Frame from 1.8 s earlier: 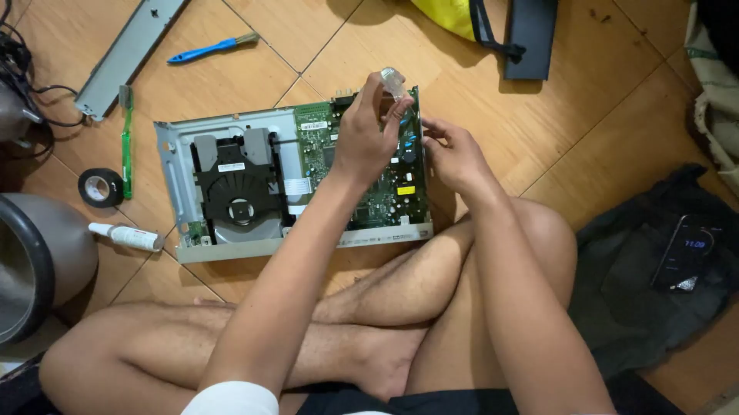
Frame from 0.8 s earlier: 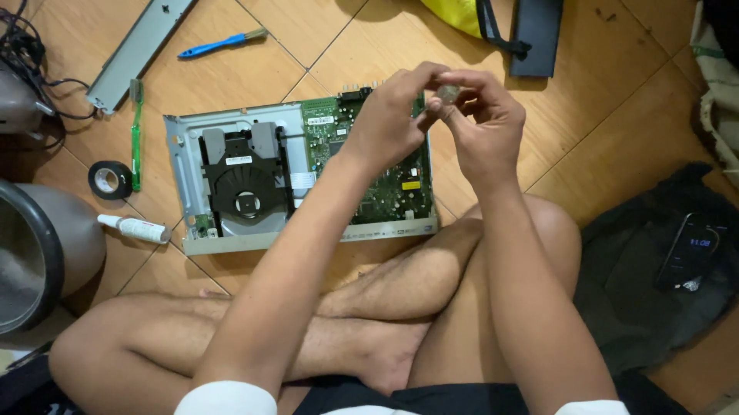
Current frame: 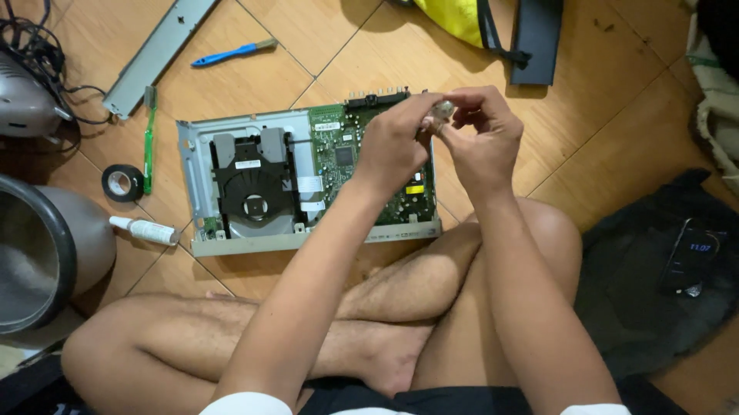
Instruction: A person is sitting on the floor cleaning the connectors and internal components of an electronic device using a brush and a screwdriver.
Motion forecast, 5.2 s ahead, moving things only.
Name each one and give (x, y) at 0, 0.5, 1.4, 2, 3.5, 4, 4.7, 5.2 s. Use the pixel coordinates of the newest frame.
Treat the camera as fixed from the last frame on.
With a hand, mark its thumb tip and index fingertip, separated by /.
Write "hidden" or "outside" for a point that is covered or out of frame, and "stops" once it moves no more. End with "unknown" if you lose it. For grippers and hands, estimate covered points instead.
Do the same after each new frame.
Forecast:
clear-handled screwdriver with yellow collar: (442, 111) (426, 121) (457, 105) (448, 102) (436, 109) (443, 99) (437, 110) (462, 108)
left hand: (435, 118)/(446, 102) (427, 121)/(440, 111) (443, 126)/(463, 95) (448, 113)/(458, 97) (439, 114)/(445, 105) (451, 109)/(436, 98) (432, 119)/(448, 99) (448, 121)/(470, 102)
right hand: (424, 118)/(446, 94) (418, 128)/(430, 108) (446, 113)/(462, 95) (434, 109)/(450, 93) (425, 121)/(436, 95) (438, 108)/(446, 81) (423, 112)/(433, 92) (448, 110)/(472, 105)

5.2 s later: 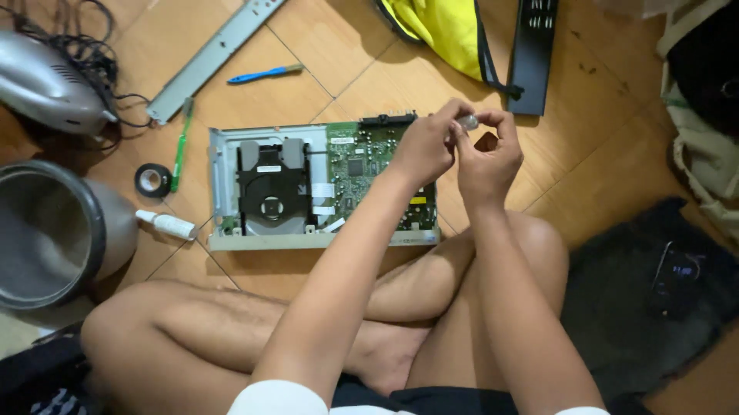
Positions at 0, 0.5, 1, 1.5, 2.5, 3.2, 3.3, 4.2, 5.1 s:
clear-handled screwdriver with yellow collar: (466, 122) (229, 193) (295, 253) (329, 233) (415, 204) (419, 182) (394, 186) (248, 233) (320, 232)
left hand: (454, 134)/(473, 118) (243, 199)/(242, 190) (289, 261)/(287, 254) (308, 241)/(316, 227) (401, 217)/(417, 196) (407, 197)/(424, 171) (389, 195)/(404, 171) (268, 237)/(261, 222) (327, 235)/(306, 226)
right hand: (454, 123)/(475, 118) (410, 207)/(419, 192) (372, 248)/(374, 225) (360, 251)/(353, 227) (622, 137)/(626, 133) (642, 114)/(639, 111) (619, 115)/(625, 113) (397, 235)/(395, 226) (401, 229)/(397, 216)

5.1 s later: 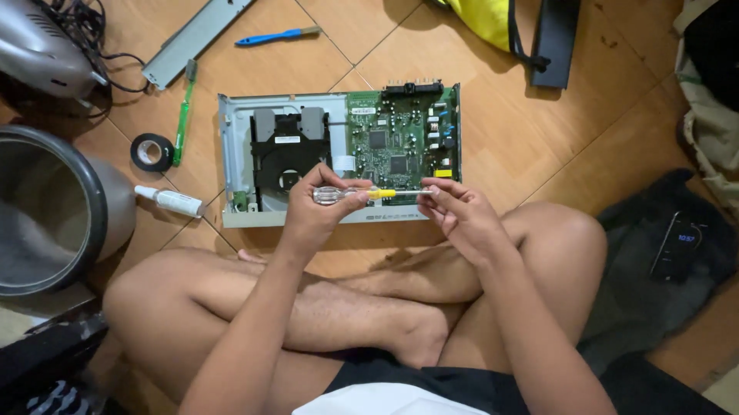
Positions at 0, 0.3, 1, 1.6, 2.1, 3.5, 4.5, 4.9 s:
clear-handled screwdriver with yellow collar: (360, 195) (360, 191) (358, 199) (373, 178) (360, 155) (345, 149) (360, 159) (353, 187)
small dark screw: (428, 191) (425, 183) (422, 186) (431, 177) (430, 161) hidden hidden hidden
left hand: (369, 198)/(345, 190) (367, 196)/(344, 190) (365, 210)/(341, 201) (382, 188)/(358, 177) (361, 158)/(331, 140) (363, 157)/(345, 132) (372, 168)/(370, 142) (363, 197)/(365, 179)
right hand: (432, 191)/(425, 179) (438, 187)/(435, 175) (427, 190)/(424, 181) (436, 180)/(433, 171) (513, 122)/(493, 127) (494, 155)/(496, 135) (469, 140)/(481, 117) (372, 187)/(352, 179)

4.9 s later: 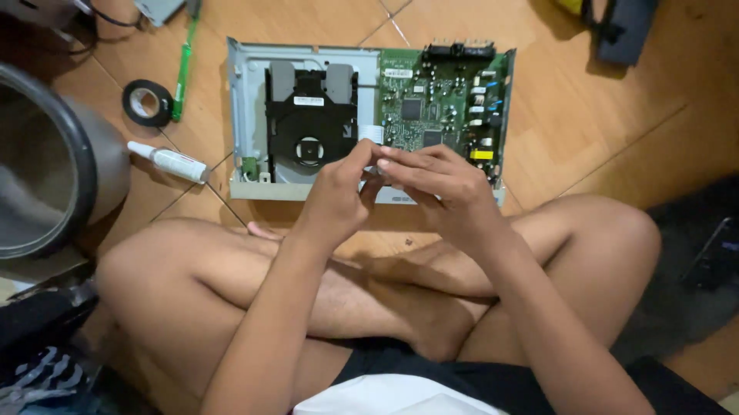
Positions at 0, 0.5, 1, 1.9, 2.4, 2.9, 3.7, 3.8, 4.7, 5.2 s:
clear-handled screwdriver with yellow collar: (374, 172) (357, 197) (365, 193) (361, 177) (365, 179) (372, 177) (371, 175) (374, 170) (531, 165) (486, 124)
left hand: (382, 182)/(387, 163) (369, 191)/(374, 178) (369, 196)/(371, 176) (370, 181)/(367, 167) (354, 188)/(361, 170) (362, 178)/(364, 178) (364, 186)/(371, 166) (366, 183)/(374, 167) (542, 177)/(555, 153) (492, 124)/(482, 107)
right hand: (399, 175)/(379, 165) (354, 200)/(352, 193) (353, 198)/(357, 188) (360, 180)/(365, 167) (337, 189)/(348, 168) (347, 184)/(350, 159) (360, 189)/(362, 168) (364, 182)/(373, 168) (710, 58)/(713, 56) outside

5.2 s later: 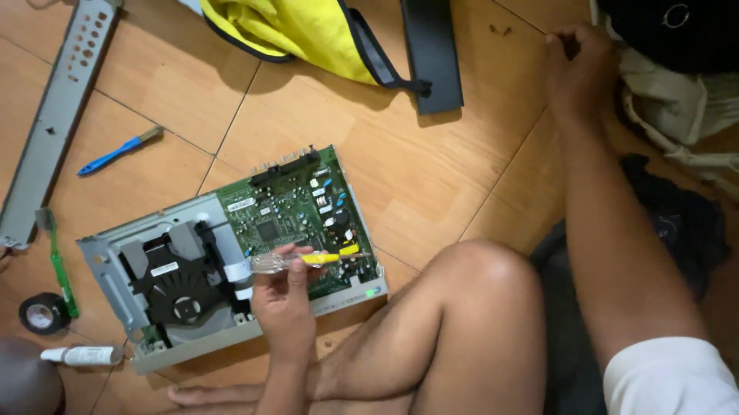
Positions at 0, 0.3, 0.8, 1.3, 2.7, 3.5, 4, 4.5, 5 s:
clear-handled screwdriver with yellow collar: (299, 261) (202, 330) (198, 367) (196, 382) (273, 296) (319, 278) (336, 259) (327, 279) (329, 291)
left hand: (300, 262)/(293, 245) (208, 331)/(186, 322) (181, 372)/(175, 363) (193, 387)/(175, 380) (296, 292)/(279, 287) (342, 277)/(333, 253) (333, 276)/(344, 246) (340, 283)/(340, 270) (321, 313)/(335, 283)
right hand: (553, 41)/(557, 41) (474, 115)/(480, 110) (278, 339)/(282, 323) (277, 330)/(278, 316) (390, 238)/(373, 228) (385, 220)/(360, 206) (339, 251)/(319, 225) (326, 292)/(315, 263) (328, 303)/(327, 271)

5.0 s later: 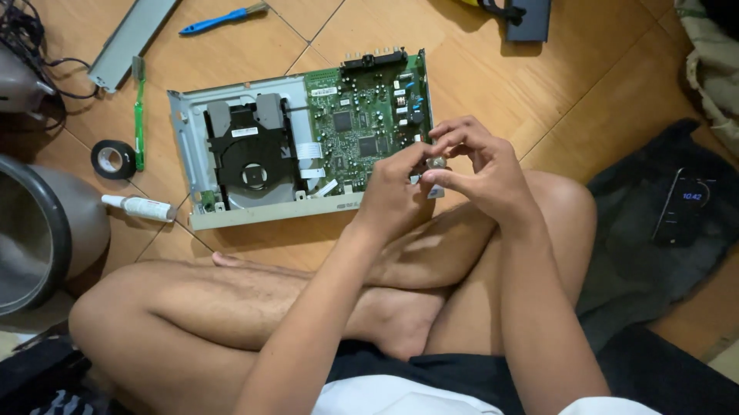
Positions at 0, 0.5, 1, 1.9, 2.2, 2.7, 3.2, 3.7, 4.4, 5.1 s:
clear-handled screwdriver with yellow collar: (436, 164) (437, 164) (430, 150) (438, 156) (426, 171) (430, 171) (427, 177) (416, 177) (411, 174) (491, 127)
left hand: (447, 169)/(445, 158) (448, 171)/(448, 156) (446, 158)/(443, 151) (443, 164)/(448, 155) (448, 180)/(433, 168) (438, 181)/(437, 167) (431, 190)/(429, 169) (415, 186)/(420, 176) (409, 187)/(420, 186) (507, 142)/(503, 118)
right hand: (423, 180)/(430, 150) (426, 178)/(430, 147) (426, 165)/(432, 137) (435, 164)/(446, 142) (424, 176)/(425, 155) (421, 177)/(431, 159) (414, 184)/(419, 162) (403, 189)/(409, 168) (405, 179)/(416, 168) (591, 68)/(600, 59)

